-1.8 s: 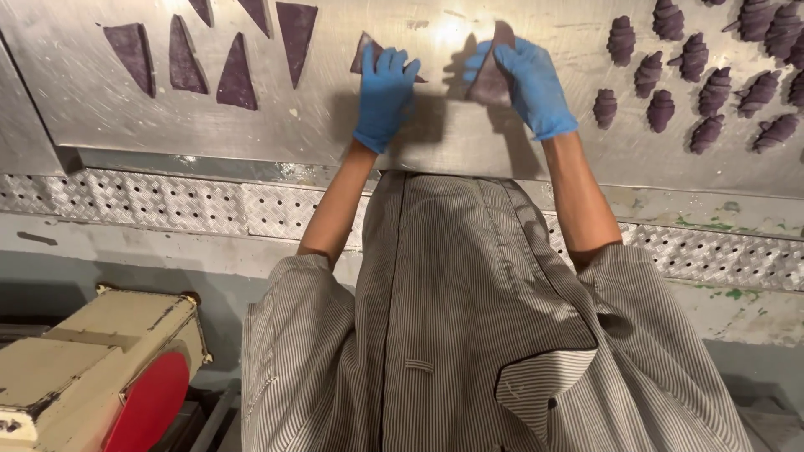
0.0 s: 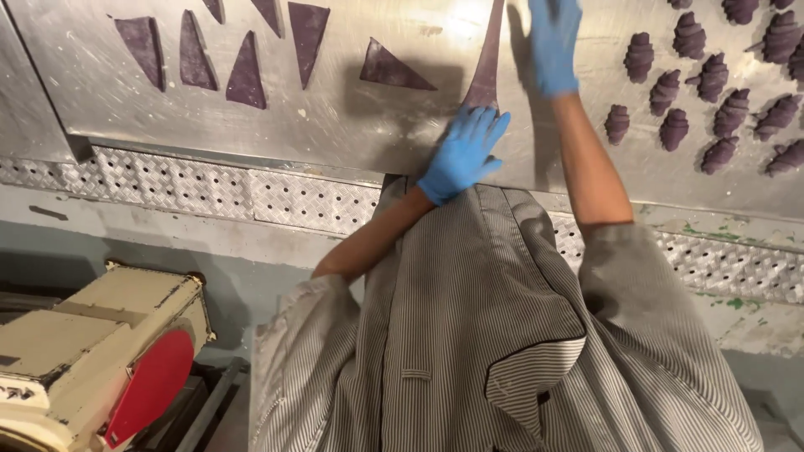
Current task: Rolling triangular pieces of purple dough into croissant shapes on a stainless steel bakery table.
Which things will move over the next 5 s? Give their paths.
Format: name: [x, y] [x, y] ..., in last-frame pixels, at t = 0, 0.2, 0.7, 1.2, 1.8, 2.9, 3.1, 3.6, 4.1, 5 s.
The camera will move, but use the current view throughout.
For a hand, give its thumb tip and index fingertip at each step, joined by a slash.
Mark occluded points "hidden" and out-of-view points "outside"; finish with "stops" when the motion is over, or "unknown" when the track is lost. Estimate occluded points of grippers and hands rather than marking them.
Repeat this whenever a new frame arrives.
purple dough triangle: [484, 83] [490, 81] [485, 84] [484, 87] [485, 86] [489, 82] [487, 82] [484, 80] [494, 56] [532, 56]
left hand: [497, 160]/[498, 110] [454, 129]/[470, 100] [461, 112]/[464, 101] [455, 115]/[462, 101] [477, 113]/[460, 107] [476, 106]/[477, 91] [481, 104]/[478, 84] [479, 96]/[479, 69] [495, 71]/[503, 58] [525, 74]/[534, 37]

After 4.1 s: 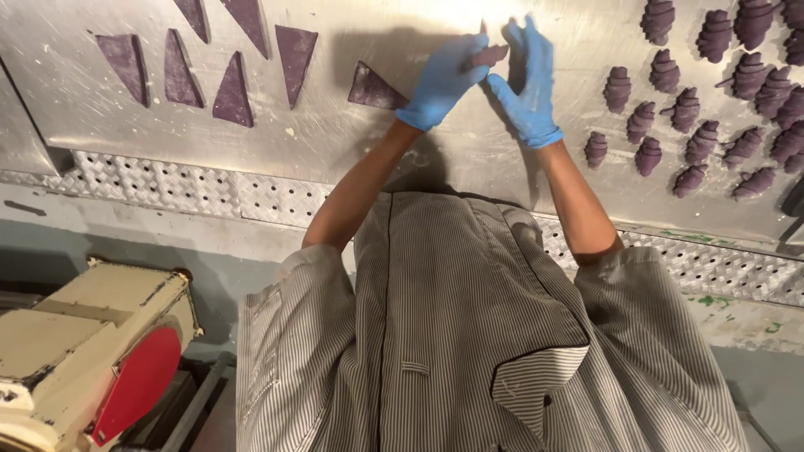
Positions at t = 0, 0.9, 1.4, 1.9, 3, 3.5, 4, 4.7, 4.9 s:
purple dough triangle: [487, 56] [526, 58] [534, 71] [556, 73] hidden hidden hidden hidden hidden
purple dough triangle: [372, 88] [372, 88] [372, 88] [372, 88] [383, 74] [480, 87] [473, 95] [470, 73] [468, 74]
left hand: [488, 71]/[497, 59] [518, 75]/[528, 39] [524, 81]/[532, 48] [538, 76]/[555, 52] [368, 74]/[345, 51] [476, 103]/[469, 81] [471, 159]/[463, 130] [487, 161]/[477, 110] [487, 160]/[478, 109]
right hand: [479, 81]/[509, 28] [539, 76]/[554, 10] [546, 84]/[560, 25] [566, 89]/[572, 40] unknown

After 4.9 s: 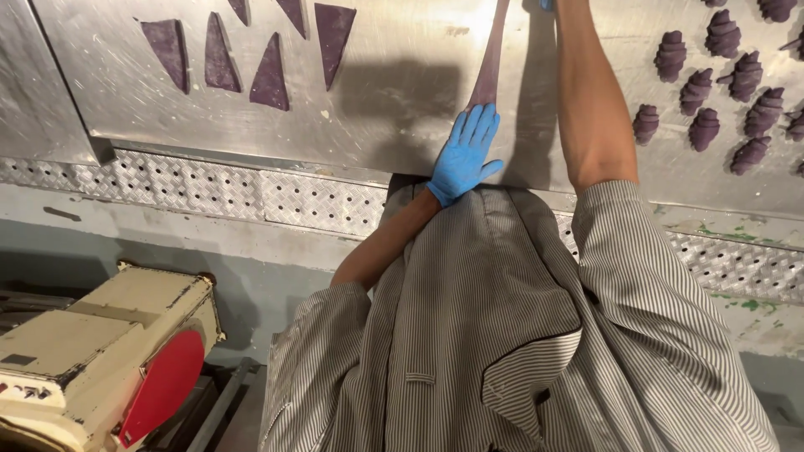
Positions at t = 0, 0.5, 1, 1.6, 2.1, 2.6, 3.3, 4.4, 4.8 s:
purple dough triangle: [485, 80] [477, 93] [469, 96] [470, 99] [469, 98] [471, 91] [472, 93] [476, 84] [479, 66]
left hand: [504, 164]/[495, 113] [448, 125]/[453, 105] [443, 125]/[450, 114] [450, 127]/[449, 112] [460, 132]/[451, 121] [463, 110]/[457, 99] [463, 115]/[467, 99] [475, 100]/[475, 75] [480, 78]/[492, 68]
right hand: outside [482, 138]/[489, 115] [479, 130]/[481, 119] [482, 131]/[485, 119] [469, 133]/[475, 115] [465, 120]/[478, 109] [469, 117]/[471, 104] [473, 102]/[481, 78] [462, 94]/[498, 32]

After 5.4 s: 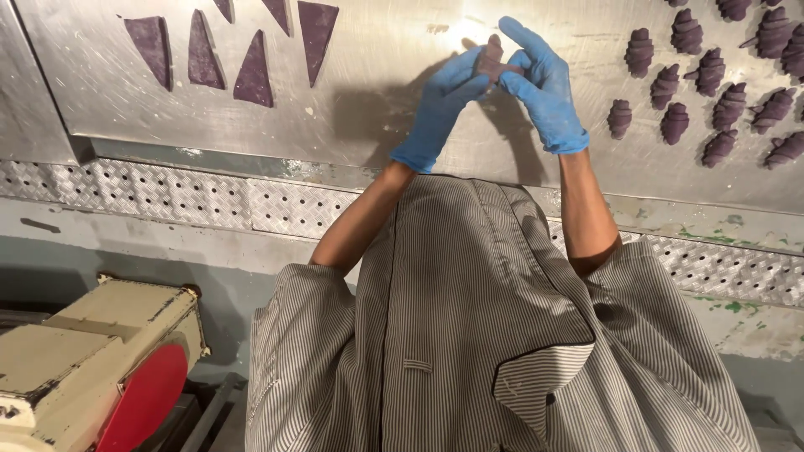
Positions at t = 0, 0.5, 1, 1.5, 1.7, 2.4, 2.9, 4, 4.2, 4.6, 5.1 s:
purple dough triangle: [490, 62] [495, 73] [493, 78] [503, 76] [507, 73] hidden hidden hidden hidden hidden hidden
purple dough triangle: [317, 34] [317, 34] [317, 34] [317, 34] [317, 34] [317, 34] [300, 16] [386, 4] [392, 7] [499, 49] [483, 75]
purple dough triangle with folded corner: hidden hidden hidden hidden hidden hidden hidden [340, 28] [342, 33] [345, 46] [345, 46]
left hand: [479, 79]/[488, 57] [491, 88]/[495, 57] [494, 91]/[503, 71] [493, 87]/[493, 55] [492, 83]/[500, 56] [343, 51]/[337, 15] [313, 31]/[309, 6] [330, 20]/[322, 15] [331, 14]/[323, 7] [410, 58]/[418, 50] [475, 113]/[457, 90]
right hand: [499, 80]/[504, 23] [507, 88]/[514, 28] [509, 87]/[515, 30] [516, 83]/[525, 29] [519, 82]/[528, 28] outside [561, 35]/[586, 18] [480, 108]/[490, 86] [476, 109]/[474, 94] [501, 50]/[426, 75] [484, 54]/[469, 54]

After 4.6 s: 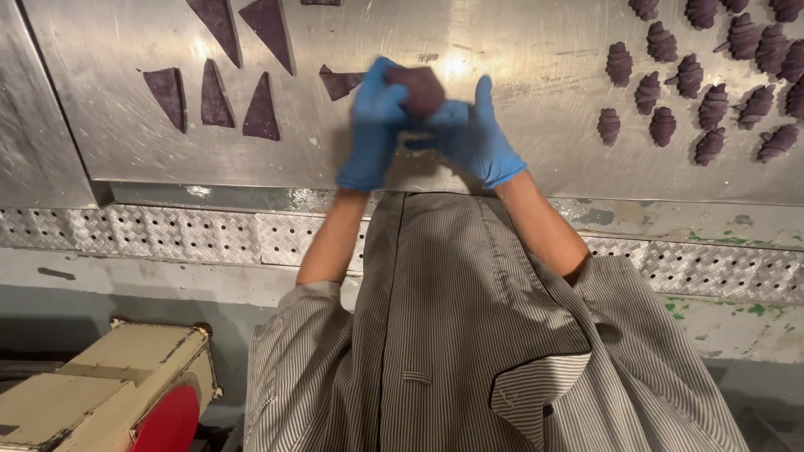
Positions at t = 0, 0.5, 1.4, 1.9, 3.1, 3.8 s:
purple dough triangle: [418, 90] [461, 108] [443, 89] [449, 90] [442, 100] [444, 100]
left hand: [397, 90]/[404, 83] [467, 135]/[448, 115] [479, 163]/[465, 124] [476, 170]/[471, 127] [450, 122]/[446, 104] [451, 132]/[436, 125]
right hand: [481, 77]/[413, 104] [469, 80]/[455, 82] [445, 24]/[436, 27] unknown

